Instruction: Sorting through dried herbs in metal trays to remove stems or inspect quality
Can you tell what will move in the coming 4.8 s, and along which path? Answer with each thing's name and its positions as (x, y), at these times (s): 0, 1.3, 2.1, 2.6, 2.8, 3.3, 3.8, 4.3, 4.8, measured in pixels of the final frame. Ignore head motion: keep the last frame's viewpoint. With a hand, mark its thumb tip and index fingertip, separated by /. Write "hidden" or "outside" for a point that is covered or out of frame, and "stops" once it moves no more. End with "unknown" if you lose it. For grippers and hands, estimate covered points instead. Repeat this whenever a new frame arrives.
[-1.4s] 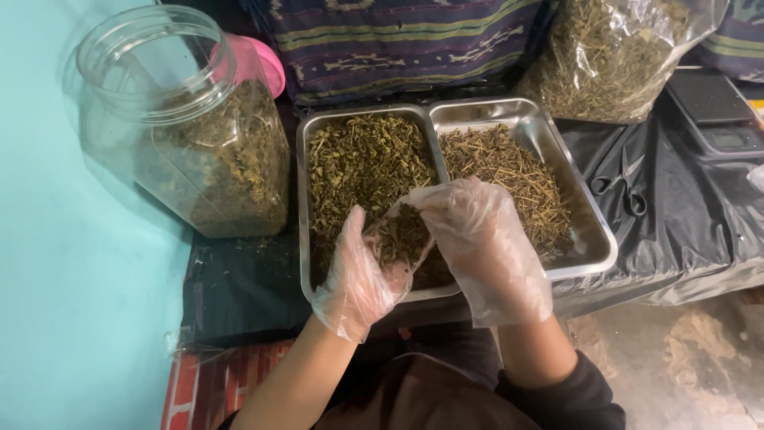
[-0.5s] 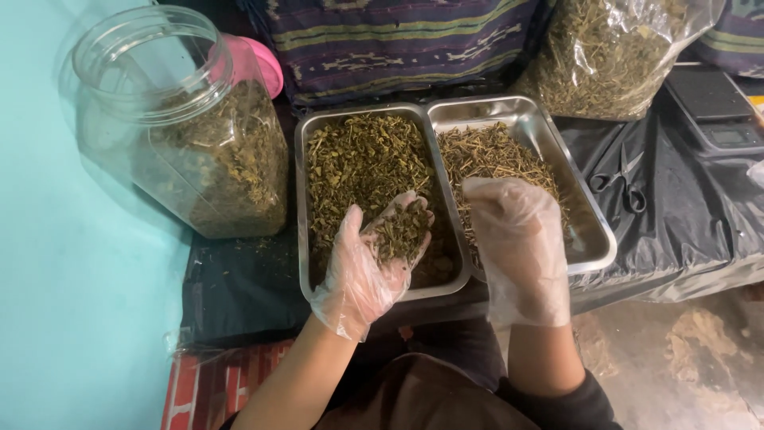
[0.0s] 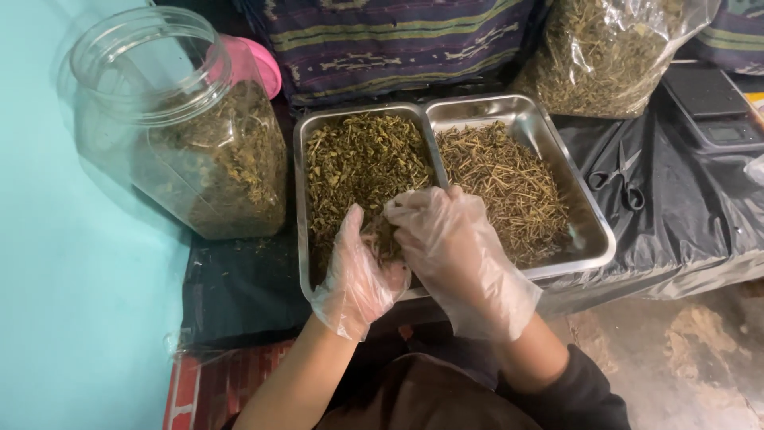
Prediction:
handful of dried herb leaves: (384, 240) (397, 233) (391, 238) (396, 235) (398, 234) (397, 230) (396, 229) (395, 228) (387, 228)
left hand: (359, 207)/(399, 212) (356, 200)/(403, 196) (354, 202)/(405, 197) (355, 194)/(412, 193) (349, 195)/(404, 199) (351, 202)/(404, 196) (349, 198)/(409, 198) (350, 200)/(401, 195) (361, 209)/(400, 193)
right hand: (415, 231)/(413, 219) (475, 204)/(464, 187) (400, 254)/(394, 235) (397, 237)/(398, 239) (437, 209)/(440, 211) (421, 240)/(425, 224) (384, 244)/(391, 263) (466, 208)/(465, 194) (398, 263)/(400, 262)

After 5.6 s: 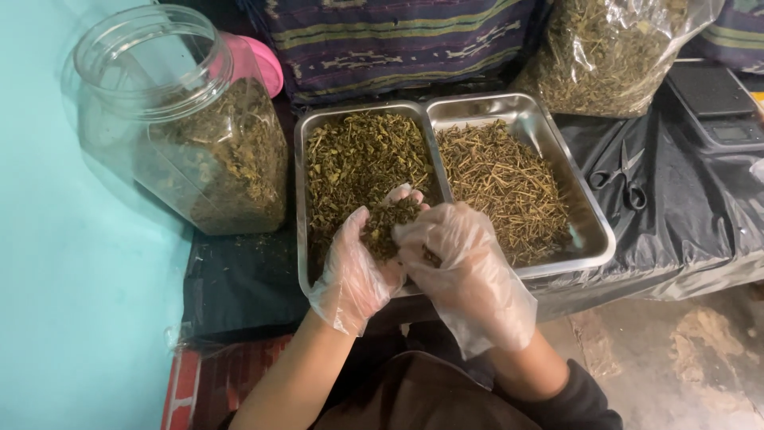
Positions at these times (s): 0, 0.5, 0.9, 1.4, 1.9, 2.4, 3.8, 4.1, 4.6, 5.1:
left hand: (366, 207)/(403, 192) (366, 210)/(402, 194) (365, 207)/(402, 192) (367, 205)/(399, 192) (366, 201)/(406, 196) (365, 210)/(390, 209) (366, 205)/(400, 192) (369, 210)/(402, 192) (364, 202)/(394, 195) (369, 205)/(404, 191)
right hand: (400, 257)/(398, 234) (382, 252)/(398, 240) (397, 248)/(393, 233) (487, 204)/(476, 196) (392, 236)/(400, 218) (405, 211)/(395, 210) (468, 193)/(469, 199) (399, 225)/(395, 224) (401, 220)/(398, 215) (463, 187)/(462, 180)

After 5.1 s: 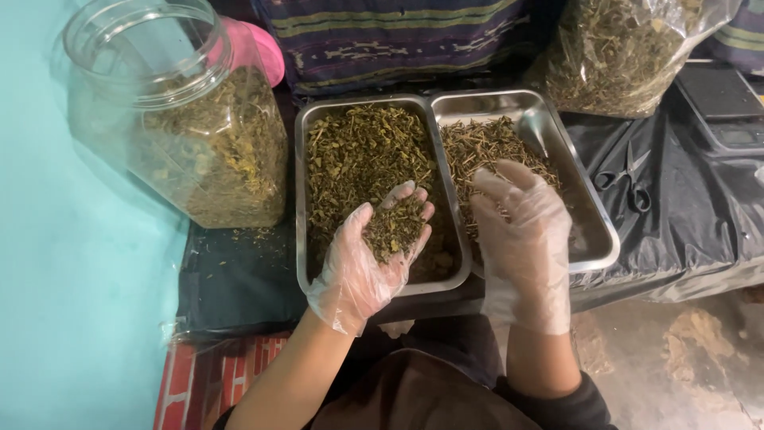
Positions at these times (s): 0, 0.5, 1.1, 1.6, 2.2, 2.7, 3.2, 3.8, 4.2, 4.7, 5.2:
handful of dried herb leaves: (394, 228) (382, 233) (392, 230) (382, 232) (392, 230) (388, 231) (395, 226) (375, 218) (413, 215) (412, 222) (417, 212)
left hand: (373, 204)/(408, 191) (369, 208)/(407, 191) (370, 206)/(405, 193) (368, 202)/(406, 188) (372, 205)/(409, 193) (373, 186)/(384, 203) (371, 202)/(403, 197) (361, 188)/(382, 177) (407, 169)/(434, 184) (389, 178)/(389, 140) (358, 197)/(385, 175)
right hand: (471, 189)/(470, 181) (415, 237)/(410, 229) (418, 230)/(421, 216) (394, 232)/(388, 224) (455, 210)/(464, 182) (405, 212)/(398, 202) (428, 211)/(434, 210) (435, 205)/(428, 175) (436, 198)/(412, 181) (445, 201)/(411, 187) (452, 187)/(419, 169)

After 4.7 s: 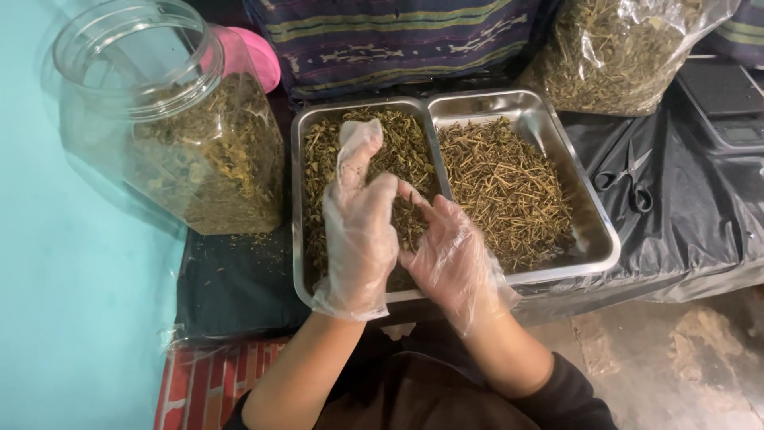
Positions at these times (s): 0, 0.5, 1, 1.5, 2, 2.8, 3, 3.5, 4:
handful of dried herb leaves: (409, 225) (414, 215) (402, 236) (395, 235) (393, 235) (396, 234) (390, 237) (287, 145) (140, 6)
left hand: (383, 182)/(382, 145) (353, 201)/(381, 178) (380, 214)/(406, 203) (373, 215)/(398, 192) (372, 216)/(399, 192) (375, 213)/(402, 192) (371, 210)/(392, 192) (286, 96)/(276, 142) outside
right hand: (443, 203)/(409, 190) (449, 190)/(416, 171) (448, 209)/(416, 187) (411, 238)/(410, 219) (412, 247)/(407, 231) (460, 204)/(450, 199) (475, 201)/(474, 186) (415, 265)/(408, 244) (412, 264)/(409, 241)

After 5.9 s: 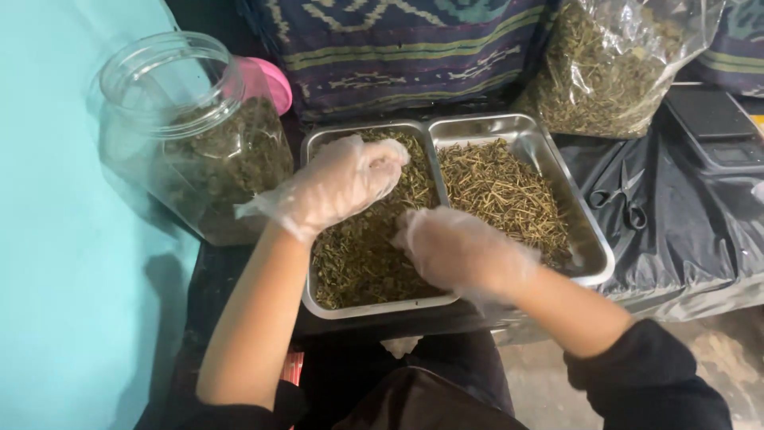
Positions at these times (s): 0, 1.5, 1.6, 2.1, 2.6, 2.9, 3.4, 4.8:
left hand: (401, 162)/(405, 161) (373, 157)/(379, 150) (371, 158)/(377, 152) (371, 161)/(381, 157) (383, 172)/(384, 164) (384, 176)/(385, 167) (405, 242)/(403, 175) (372, 151)/(385, 150)
right hand: (426, 251)/(401, 241) (403, 181)/(394, 181) (396, 189)/(389, 189) (399, 209)/(394, 206) (457, 168)/(474, 166) (417, 196)/(407, 191) (408, 185)/(408, 176) (440, 169)/(442, 173)

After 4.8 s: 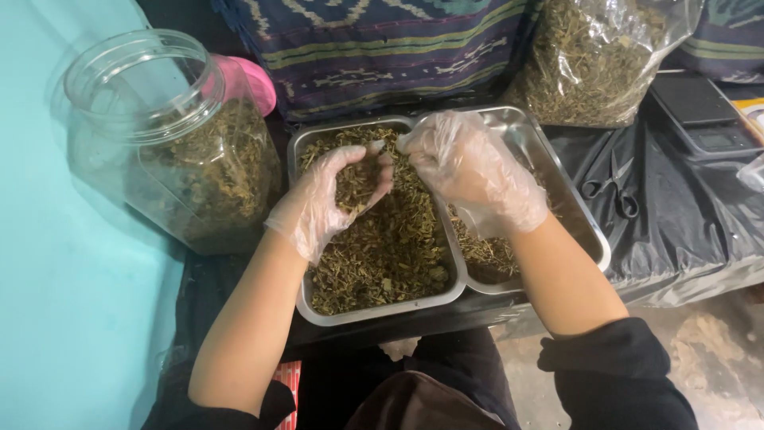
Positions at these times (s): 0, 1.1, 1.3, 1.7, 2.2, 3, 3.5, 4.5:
handful of dried herbs with stems: (359, 183) (365, 180) (362, 188) (364, 195) (369, 188) (371, 195) stops
left hand: (364, 150)/(378, 148) (348, 135)/(387, 149) (341, 137)/(379, 157) (338, 141)/(367, 166) (357, 135)/(398, 158) (351, 138)/(375, 165) (358, 136)/(388, 162) (357, 140)/(396, 173)
right hand: (435, 166)/(437, 169) (403, 160)/(397, 168) (389, 181)/(379, 173) (397, 173)/(387, 175) (428, 155)/(434, 145) (387, 156)/(378, 145) (407, 157)/(391, 148) (407, 152)/(395, 158)

